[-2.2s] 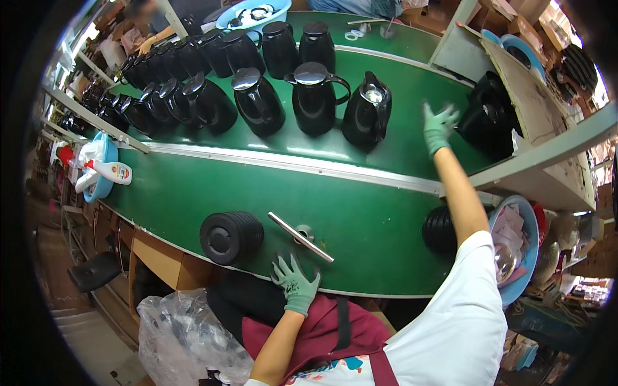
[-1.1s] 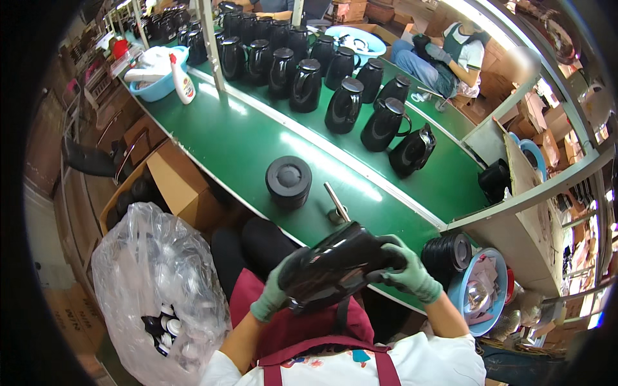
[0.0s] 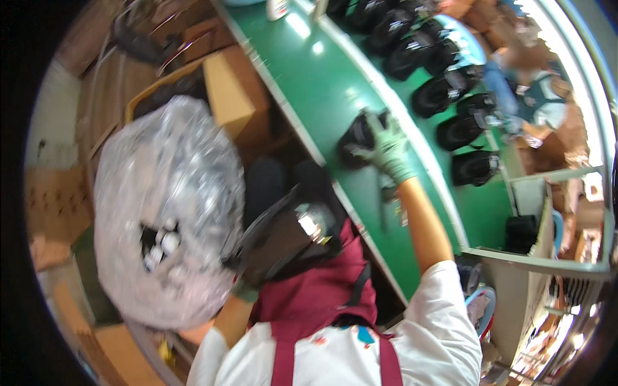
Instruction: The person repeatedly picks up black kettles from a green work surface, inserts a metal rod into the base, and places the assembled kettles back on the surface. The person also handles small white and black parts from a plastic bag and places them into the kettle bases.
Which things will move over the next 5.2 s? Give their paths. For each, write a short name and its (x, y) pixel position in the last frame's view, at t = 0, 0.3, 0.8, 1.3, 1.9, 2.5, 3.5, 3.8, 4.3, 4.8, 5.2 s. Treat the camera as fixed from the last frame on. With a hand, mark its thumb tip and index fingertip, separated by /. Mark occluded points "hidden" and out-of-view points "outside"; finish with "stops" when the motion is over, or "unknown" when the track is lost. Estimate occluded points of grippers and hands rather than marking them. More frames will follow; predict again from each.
black kettle: (287, 237) (282, 244) (277, 248) (275, 252) (275, 249) (283, 253) (293, 256) (289, 262) stops
round black base cap: (371, 132) (365, 185) (333, 231) (336, 235) (337, 233) (338, 237) (347, 237) (343, 243) (348, 236) stops
left hand: (277, 247)/(286, 228) (260, 253)/(273, 234) (259, 259)/(271, 239) (254, 261)/(264, 239) (255, 262)/(258, 240) (268, 263)/(271, 243) (254, 267)/(260, 236) (253, 256)/(281, 245) (257, 265)/(269, 245) (258, 257)/(270, 241) (256, 259)/(260, 239)
right hand: (352, 150)/(367, 109) (371, 180)/(362, 147) (343, 252)/(335, 198) (347, 256)/(337, 202) (336, 254)/(337, 202) (332, 256)/(329, 206) (362, 230)/(337, 202) (357, 257)/(341, 207) (351, 240)/(338, 209) (364, 257)/(349, 207) (361, 232)/(340, 200)

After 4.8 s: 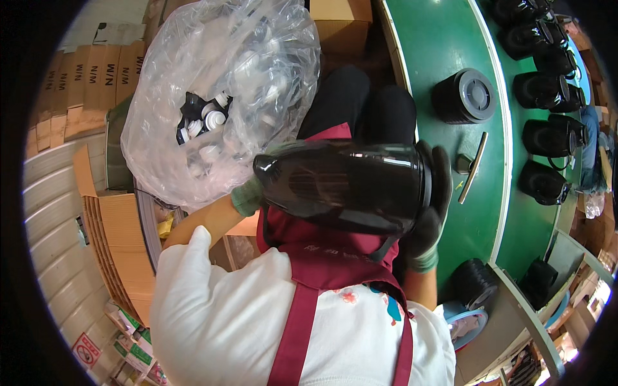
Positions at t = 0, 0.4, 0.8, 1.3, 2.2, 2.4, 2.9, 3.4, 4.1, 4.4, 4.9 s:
black kettle: (340, 185) (337, 182) (328, 193) (323, 175) (351, 179) (348, 173) (353, 169) (353, 190) (401, 208) (403, 196) (380, 189)
round black base cap: (424, 181) (420, 177) (436, 201) (416, 185) (429, 177) (435, 176) (434, 172) (428, 187) (471, 224) (466, 214) (456, 195)
left hand: (302, 163)/(324, 150) (300, 163)/(314, 144) (303, 167)/(329, 158) (291, 151)/(321, 149) (303, 160)/(314, 127) (296, 154)/(317, 140) (309, 148)/(339, 140) (329, 161)/(356, 161) (371, 187)/(387, 162) (360, 169)/(374, 149) (348, 178)/(366, 146)
right hand: (426, 213)/(428, 150) (436, 182)/(423, 138) (436, 214)/(455, 167) (410, 215)/(429, 150) (449, 183)/(428, 135) (450, 186)/(438, 138) (444, 178)/(439, 136) (404, 200)/(426, 149) (489, 196)/(456, 187) (473, 212)/(472, 192) (417, 186)/(438, 148)

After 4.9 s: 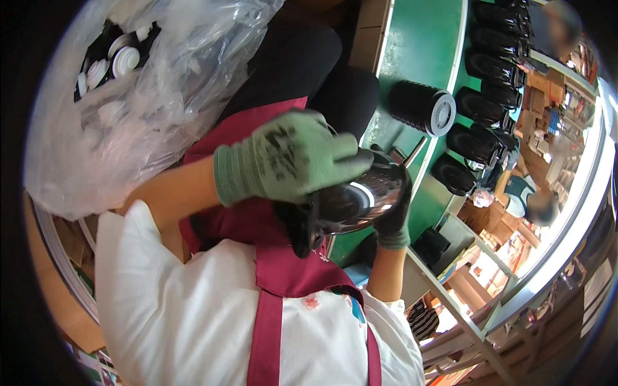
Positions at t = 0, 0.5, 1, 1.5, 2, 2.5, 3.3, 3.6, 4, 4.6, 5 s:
black kettle: (352, 195) (348, 181) (403, 187) (364, 154) (322, 156) (327, 158) (317, 160) (304, 155) (290, 142) (277, 133) (282, 142)
round black base cap: (414, 209) (413, 194) (389, 178) (362, 159) (332, 140) (342, 152) (326, 138) (306, 136) (297, 119) (304, 123) (310, 127)
metal T-handle wrench: (412, 154) (412, 154) (412, 154) (412, 154) (410, 163) (396, 124) (355, 123) (343, 133) (327, 115) (335, 111) (342, 107)
left hand: (328, 184)/(361, 157) (313, 159)/(329, 132) (380, 249)/(413, 197) (329, 218)/(335, 195) (314, 174)/(342, 134) (314, 187)/(329, 122) (323, 112)/(334, 93) (311, 102)/(327, 91) (334, 49)/(346, 17) (279, 100)/(276, 96) (298, 103)/(290, 91)
right hand: (385, 197)/(403, 160) (427, 206)/(418, 161) (380, 183)/(363, 159) (405, 166)/(391, 139) (387, 158)/(411, 153) (386, 170)/(392, 146) (369, 132)/(375, 89) (343, 159)/(331, 135) (376, 94)/(392, 74) (264, 33)/(258, 28) (278, 57)/(279, 48)

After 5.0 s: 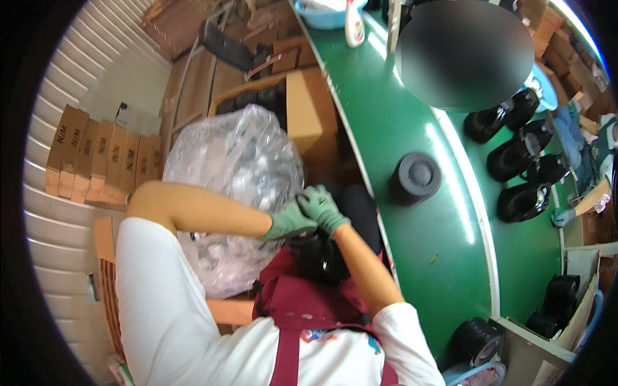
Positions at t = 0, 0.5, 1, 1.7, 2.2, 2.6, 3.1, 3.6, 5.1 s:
black kettle: (318, 257) (323, 252) (320, 248) (322, 239) (329, 259) (329, 258) (447, 258) (532, 233) (529, 229)
metal T-handle wrench: (326, 218) (329, 214) (321, 224) (348, 205) (444, 238) (445, 243) stops
left hand: (317, 228)/(312, 223) (318, 239)/(319, 220) (316, 244)/(320, 222) (330, 238)/(331, 194) (341, 262)/(334, 240) (334, 265)/(326, 245) (403, 211)/(415, 205) (422, 261)/(423, 231) (222, 212)/(219, 206)
right hand: (302, 206)/(303, 200) (355, 196)/(348, 190) (362, 208)/(360, 229) (370, 234)/(371, 207) (432, 250)/(447, 238) (345, 241)/(346, 231) (436, 294)/(458, 281) (529, 241)/(527, 244) (326, 246)/(327, 230)

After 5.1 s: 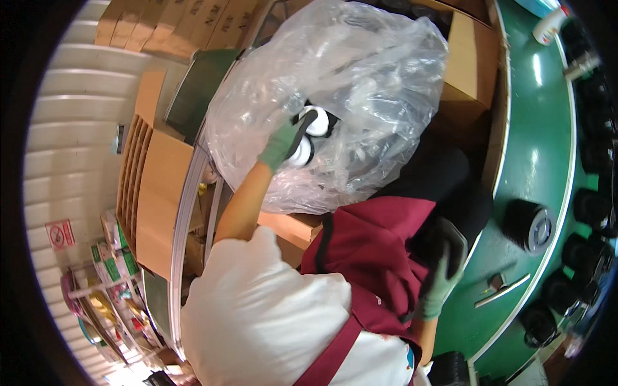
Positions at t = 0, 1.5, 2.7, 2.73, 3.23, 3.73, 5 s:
black kettle: (539, 323) (539, 323) (539, 323) (539, 323) (539, 323) (539, 323) (550, 306)
black kettle: (562, 292) (564, 295) (568, 291) (568, 291) (568, 293) (566, 301) (554, 350)
black and white kettle lid: (318, 122) (579, 306) (581, 298) (581, 298) (580, 294) (577, 294) hidden
black and white kettle lid: (300, 152) (557, 340) (557, 340) (557, 340) (557, 340) (557, 340) (565, 324)
left hand: (314, 118)/(310, 107) (570, 305)/(581, 303) (572, 295)/(588, 298) (573, 298)/(592, 297) (574, 288)/(584, 288) (575, 279)/(570, 295) (555, 321)/(571, 316)
right hand: (438, 244)/(446, 225) (552, 276)/(553, 288) (549, 269)/(556, 277) (549, 269)/(556, 277) (549, 268)/(554, 277) (544, 269)/(549, 277) (537, 304)/(536, 310)

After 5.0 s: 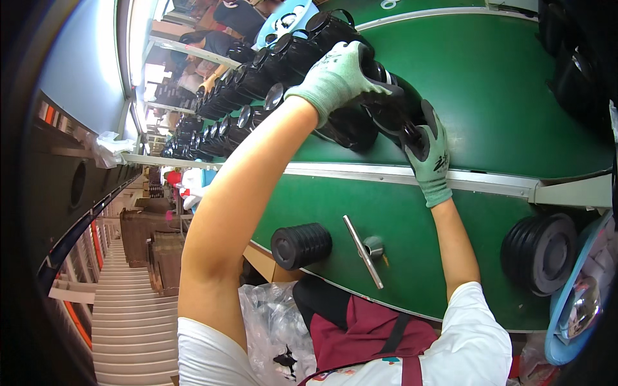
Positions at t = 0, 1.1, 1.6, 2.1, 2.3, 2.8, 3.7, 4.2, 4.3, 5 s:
black kettle: (394, 104) (392, 110) (389, 109) (388, 109) (393, 109) (401, 139) (387, 103) stops
black kettle: (582, 85) (582, 85) (582, 85) (582, 85) (582, 85) (582, 85) (592, 88) (373, 297) (338, 331) (292, 356)
black and white kettle lid: (368, 69) (371, 79) (368, 85) (362, 90) (373, 84) (381, 117) (357, 81) stops
left hand: (385, 96)/(366, 53) (398, 89)/(373, 54) (384, 73)/(362, 38) (392, 38)/(389, 44) (382, 101)/(365, 77) (377, 140)/(396, 136) (325, 321)/(319, 311) (326, 338)/(315, 324) (327, 336)/(311, 318) (325, 339)/(325, 326)
right hand: (402, 140)/(413, 131) (400, 143)/(410, 133) (400, 142)/(411, 133) (396, 141)/(409, 134) (395, 146)/(408, 136) (417, 158)/(417, 144) (569, 66)/(579, 51) (508, 233)/(507, 181) (466, 299)/(470, 252) (301, 326)/(306, 308)

